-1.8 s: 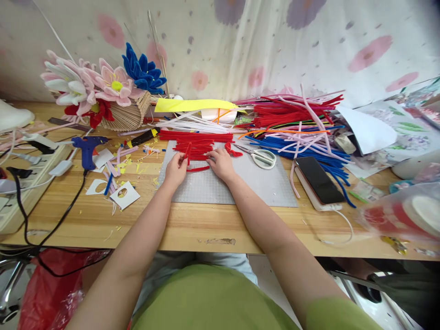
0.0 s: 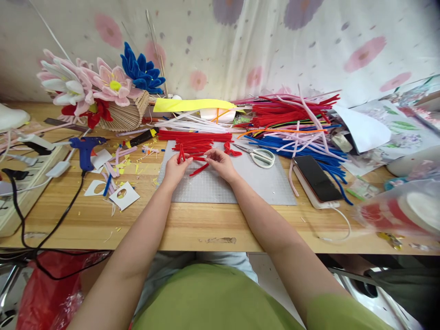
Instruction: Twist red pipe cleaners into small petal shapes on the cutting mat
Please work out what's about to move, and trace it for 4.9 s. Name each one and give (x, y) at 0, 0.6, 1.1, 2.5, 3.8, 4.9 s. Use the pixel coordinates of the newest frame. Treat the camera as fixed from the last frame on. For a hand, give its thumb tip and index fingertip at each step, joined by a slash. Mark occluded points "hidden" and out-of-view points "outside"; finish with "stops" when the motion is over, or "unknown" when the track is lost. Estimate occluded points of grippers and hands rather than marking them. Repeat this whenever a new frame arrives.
short red pipe cleaner: (181, 158) (188, 158) (185, 156) (204, 160) (209, 160) (208, 160)
short red pipe cleaner: (199, 159) (199, 160) (198, 155) (206, 157) (213, 159) (211, 159)
left hand: (193, 158)/(190, 157) (196, 163)/(196, 161) (192, 159)/(189, 156) (205, 167)/(201, 174) (200, 163)/(201, 164) (199, 163)/(197, 166)
right hand: (205, 159)/(204, 156) (203, 159)/(202, 160) (209, 158)/(210, 156) (208, 158)/(209, 155) (219, 145)/(217, 150) (219, 141)/(216, 150)

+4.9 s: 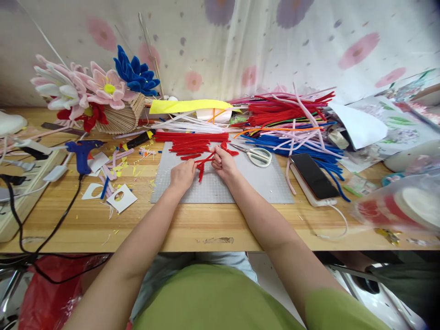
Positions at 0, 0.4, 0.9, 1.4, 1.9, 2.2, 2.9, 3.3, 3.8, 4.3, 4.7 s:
left hand: (195, 164)/(193, 167) (195, 164)/(193, 167) (200, 165)/(202, 159) (199, 163)/(202, 165) (202, 166)/(203, 171) (201, 167)/(200, 173) (202, 167)/(201, 163) (195, 164)/(195, 165) (196, 165)/(197, 166) (193, 165)/(196, 158) (194, 164)/(195, 155)
right hand: (214, 141)/(212, 151) (218, 139)/(216, 150) (211, 145)/(207, 148) (210, 144)/(206, 149) (214, 143)/(215, 152) (213, 144)/(214, 153) (208, 146)/(203, 149) (201, 159)/(204, 153) (202, 156)/(206, 159) (197, 159)/(200, 160) (196, 162)/(200, 162)

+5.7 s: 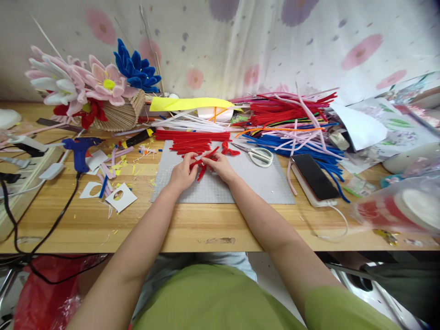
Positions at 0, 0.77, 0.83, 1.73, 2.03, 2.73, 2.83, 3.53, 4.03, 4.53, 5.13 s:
short red pipe cleaner: (203, 156) (204, 159) (204, 160) (201, 160) (200, 160) (197, 164) (197, 164) (189, 164) (195, 159) (176, 155) (180, 153)
short red pipe cleaner: (208, 153) (207, 155) (207, 156) (204, 158) (202, 158) (200, 160) (200, 160) (194, 162) (199, 159) (192, 158) (188, 161)
left hand: (196, 166)/(197, 156) (197, 166)/(199, 166) (198, 167)/(200, 165) (204, 166)/(201, 170) (201, 165)/(199, 167) (201, 165)/(201, 169) (201, 166)/(201, 168) (188, 155)/(192, 160) (192, 155)/(193, 153) (190, 156)/(186, 151) (184, 153)/(181, 151)
right hand: (201, 158)/(202, 158) (204, 155)/(205, 152) (205, 154)/(207, 150) (205, 153)/(207, 155) (205, 154)/(208, 157) (200, 160)/(199, 160) (200, 159)/(199, 160) (201, 160)/(200, 159) (202, 157)/(204, 156) (197, 159)/(199, 153) (193, 167)/(194, 165)

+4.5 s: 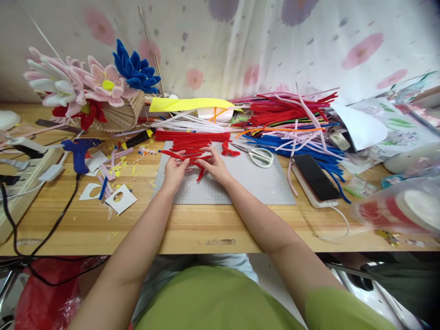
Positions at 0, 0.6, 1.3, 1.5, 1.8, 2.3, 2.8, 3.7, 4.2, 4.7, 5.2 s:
short red pipe cleaner: (176, 156) (180, 154) (190, 157) (189, 158) (186, 157) (186, 158) (192, 176) (196, 174) stops
short red pipe cleaner: (192, 159) (188, 162) (200, 162) (199, 161) (197, 160) (196, 159) (197, 167) (202, 163) (202, 159) (200, 165) (200, 163)
left hand: (191, 158)/(186, 152) (184, 154)/(181, 152) (197, 163)/(191, 160) (198, 164)/(191, 160) (195, 160)/(189, 158) (185, 156)/(185, 156) (202, 169)/(199, 174) (205, 171)/(202, 170) (205, 168)/(200, 165) (201, 169)/(196, 162) (204, 165)/(198, 164)
right hand: (197, 160)/(199, 154) (193, 168)/(194, 166) (207, 154)/(206, 153) (203, 157)/(205, 151) (199, 160)/(202, 160) (203, 159)/(208, 159) (200, 162)/(203, 162) (201, 159)/(204, 158) (198, 156)/(204, 154) (199, 162)/(200, 161) (198, 159)/(202, 157)

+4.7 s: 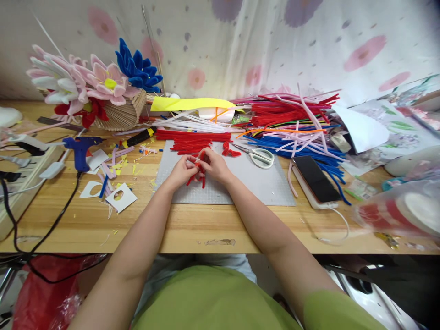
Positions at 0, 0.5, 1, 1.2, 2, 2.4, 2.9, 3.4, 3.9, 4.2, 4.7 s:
short red pipe cleaner: (195, 171) (198, 171) (197, 172) (197, 173) (198, 166) (196, 166) (198, 166) (199, 166) (204, 164) (189, 156) (188, 155)
short red pipe cleaner: (200, 165) (200, 163) (201, 165) (202, 164) (203, 163) (201, 161) (202, 162) (204, 161) (206, 162) (190, 158) (188, 158)
left hand: (201, 169)/(197, 162) (205, 164)/(199, 164) (205, 169)/(202, 169) (204, 172)/(202, 173) (204, 166)/(201, 168) (201, 162)/(200, 167) (202, 160)/(200, 164) (205, 163)/(204, 165) (207, 163)/(207, 164) (194, 154)/(192, 155) (192, 152)/(188, 154)
right hand: (199, 162)/(201, 160) (198, 158)/(202, 157) (197, 155)/(205, 155) (196, 158)/(203, 157) (200, 154)/(204, 159) (201, 156)/(202, 156) (202, 153)/(203, 155) (204, 153)/(203, 157) (210, 144)/(209, 146) (193, 163)/(198, 161) (189, 165)/(195, 166)

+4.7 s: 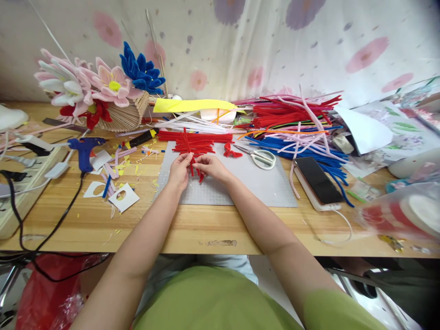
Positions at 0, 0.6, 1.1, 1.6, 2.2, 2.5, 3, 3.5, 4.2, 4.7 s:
short red pipe cleaner: (190, 156) (176, 154) (184, 157) (184, 158) (183, 158) (191, 158) (200, 160) (204, 159) stops
short red pipe cleaner: (190, 159) (177, 157) (185, 160) (184, 161) (183, 159) (191, 160) (200, 160) (204, 159) stops
short red pipe cleaner: (202, 176) (202, 176) (203, 172) (200, 175) (207, 163) (208, 161) (217, 149) (217, 151) (211, 157) (207, 162)
left hand: (194, 153)/(190, 155) (180, 148)/(179, 153) (187, 151)/(185, 157) (184, 155)/(184, 158) (191, 155)/(186, 158) (202, 161)/(197, 163) (200, 162)/(201, 167) (200, 164)/(201, 169) (201, 160)/(198, 169) (202, 165)/(200, 164)
right hand: (191, 165)/(196, 167) (205, 157)/(208, 161) (207, 165)/(205, 164) (209, 172)/(208, 170) (210, 161)/(211, 159) (209, 163)/(208, 158) (226, 142)/(228, 145) (228, 142)/(230, 144) (214, 149)/(216, 149) (206, 160)/(205, 149)

